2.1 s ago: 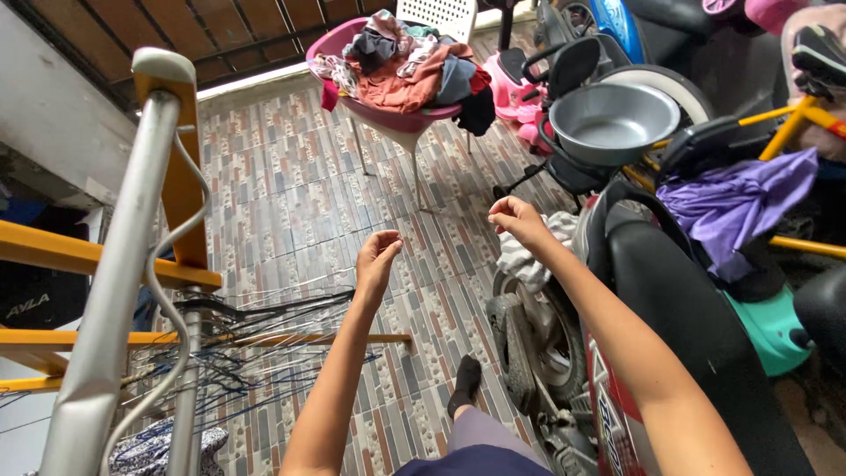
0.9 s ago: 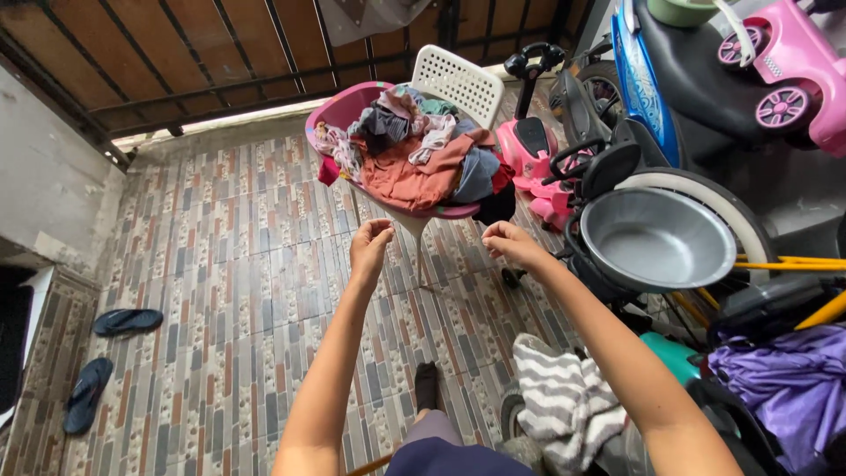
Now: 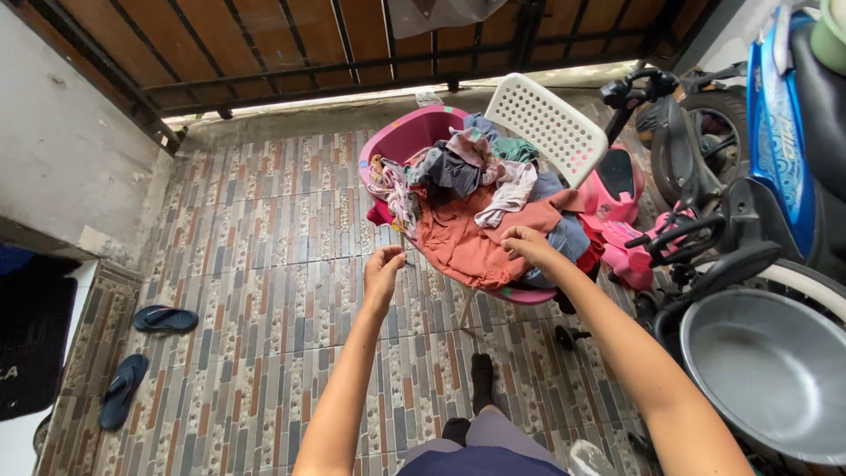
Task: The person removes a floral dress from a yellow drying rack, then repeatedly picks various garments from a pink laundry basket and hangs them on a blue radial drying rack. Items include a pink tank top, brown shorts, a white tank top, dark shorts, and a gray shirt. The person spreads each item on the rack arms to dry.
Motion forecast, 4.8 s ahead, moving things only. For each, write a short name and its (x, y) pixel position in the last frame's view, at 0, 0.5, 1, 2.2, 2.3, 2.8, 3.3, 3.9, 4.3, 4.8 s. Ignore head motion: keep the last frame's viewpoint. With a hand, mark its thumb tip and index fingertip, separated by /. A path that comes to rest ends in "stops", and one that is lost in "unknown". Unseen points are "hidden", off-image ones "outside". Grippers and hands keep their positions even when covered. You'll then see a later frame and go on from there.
dark shorts with striped waistband: (455, 173) (455, 173) (455, 173) (476, 125) (480, 125) (502, 157) (488, 144) (471, 183) (493, 133) (537, 143)
left hand: (404, 254)/(402, 246) (412, 190)/(409, 186) (418, 175)/(413, 174) (427, 158)/(422, 156) (437, 136)/(431, 131) (480, 131)/(481, 129) (411, 129)/(406, 127) (402, 129)/(401, 132) (420, 113)/(422, 105) (538, 110)/(541, 92)
right hand: (502, 241)/(501, 237) (489, 177)/(486, 175) (463, 180)/(473, 178) (483, 80)/(485, 83) (479, 73)/(480, 74) (511, 61)/(509, 63) (549, 129)/(563, 126) (546, 141)/(541, 140) (518, 54)/(513, 54) (529, 58)/(530, 82)

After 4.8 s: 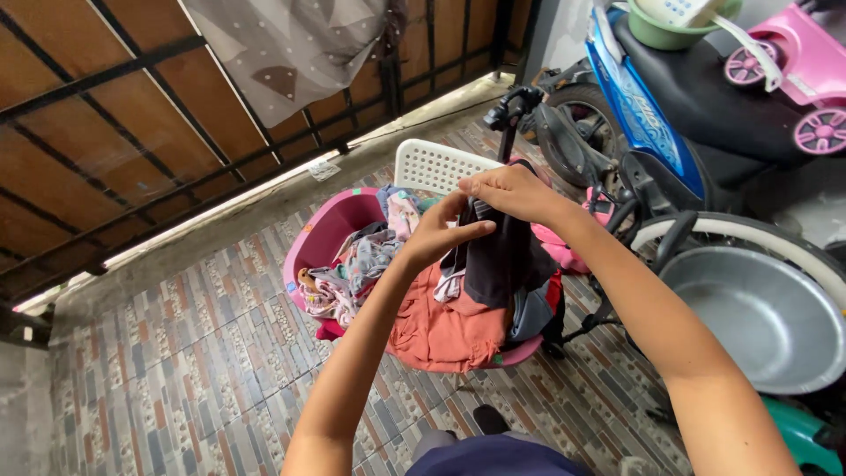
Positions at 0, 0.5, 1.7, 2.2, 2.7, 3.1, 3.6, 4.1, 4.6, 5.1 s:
dark shorts with striped waistband: (500, 258) (585, 307) outside outside hidden hidden hidden hidden hidden hidden
left hand: (491, 231)/(481, 205) (600, 249)/(586, 255) outside unknown
right hand: (459, 182)/(466, 200) (630, 223)/(619, 240) outside unknown

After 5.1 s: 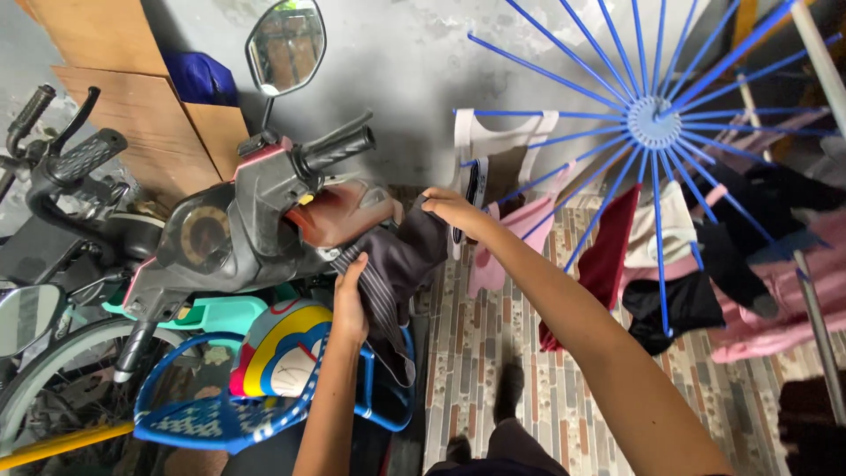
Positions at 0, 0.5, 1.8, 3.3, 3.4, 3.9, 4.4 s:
dark shorts with striped waistband: (400, 264) (418, 170) (520, 74) (526, 65) (526, 65) (526, 65) hidden
left hand: (372, 230)/(347, 248) (397, 170)/(386, 173) (495, 24)/(486, 22) (428, 111)/(426, 107) (412, 128)/(410, 125) (317, 225)/(313, 222) outside
right hand: (422, 204)/(420, 209) (420, 110)/(420, 104) (585, 75)/(583, 78) (496, 50)/(496, 50) (465, 67)/(464, 66) (340, 190)/(338, 188) (227, 394)/(228, 392)

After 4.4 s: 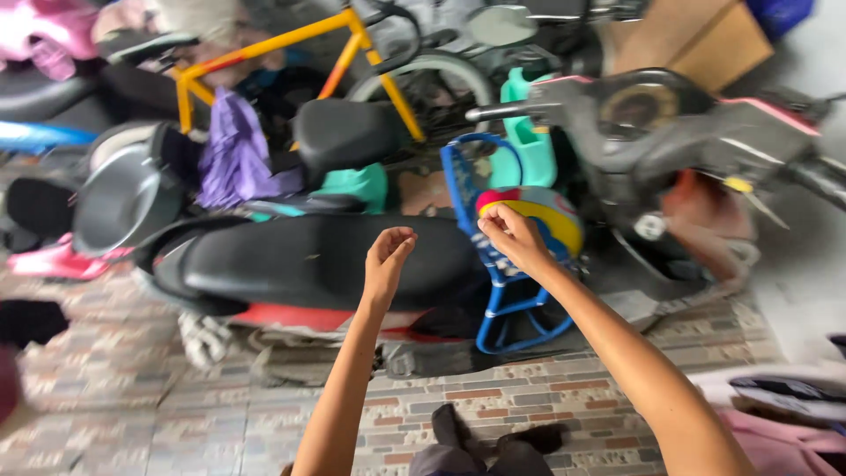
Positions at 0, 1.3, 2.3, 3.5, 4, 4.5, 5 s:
left hand: (414, 240)/(414, 231) outside outside outside outside outside outside
right hand: (484, 222)/(484, 221) (102, 367)/(107, 365) outside outside outside outside outside

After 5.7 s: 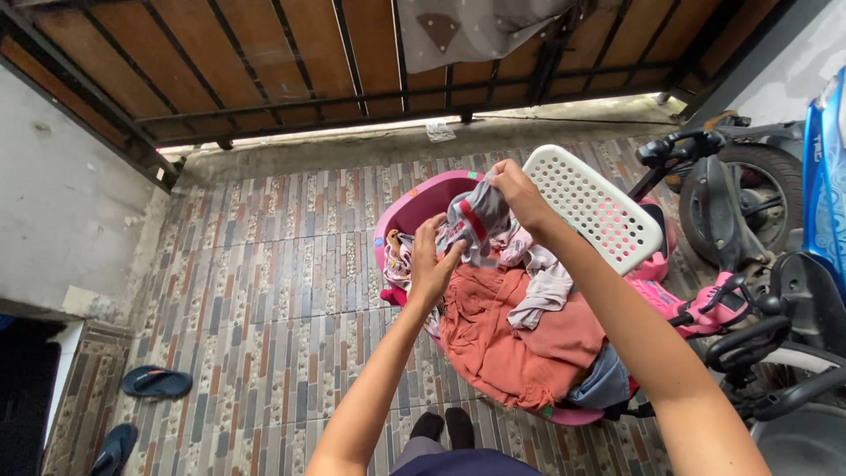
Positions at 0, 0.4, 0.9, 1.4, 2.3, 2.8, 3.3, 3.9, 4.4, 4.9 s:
gray underwear with red and white waistband: (476, 219) (467, 290) (476, 236) (524, 189) (544, 265) (560, 314) (714, 471) outside outside hidden
left hand: (466, 246)/(448, 216) (464, 233)/(465, 230) (428, 238)/(425, 229) (393, 167)/(393, 154) (529, 245)/(536, 246) (612, 280)/(611, 287) outside outside unknown
right hand: (490, 181)/(488, 183) (459, 261)/(470, 207) (499, 193)/(495, 178) (652, 155)/(643, 151) (519, 224)/(528, 215) (631, 267)/(633, 253) outside outside unknown

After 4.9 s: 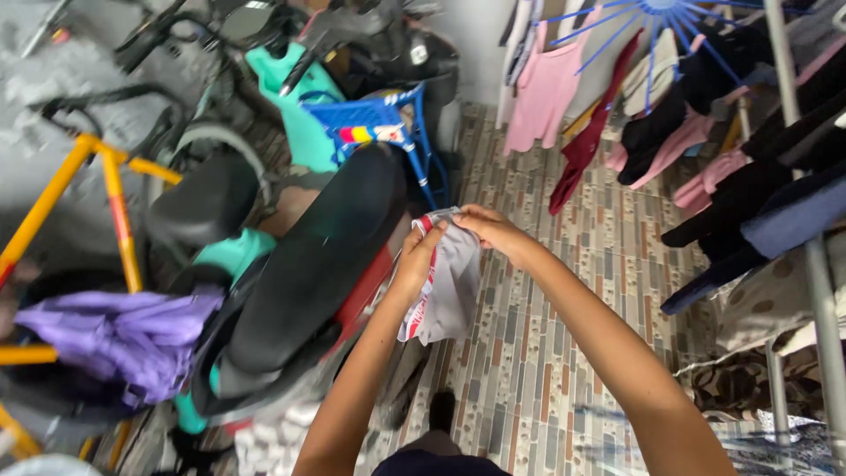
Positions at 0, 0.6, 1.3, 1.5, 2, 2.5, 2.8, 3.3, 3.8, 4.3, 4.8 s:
gray underwear with red and white waistband: (446, 280) (496, 165) (539, 75) (555, 41) outside outside outside outside outside outside outside
left hand: (448, 218)/(451, 220) (495, 134)/(497, 136) (532, 52)/(530, 56) (547, 18)/(547, 21) outside outside outside outside outside outside outside
right hand: (454, 217)/(454, 218) (509, 125)/(509, 132) (548, 44)/(544, 51) (561, 21)/(557, 30) outside outside outside outside outside outside outside

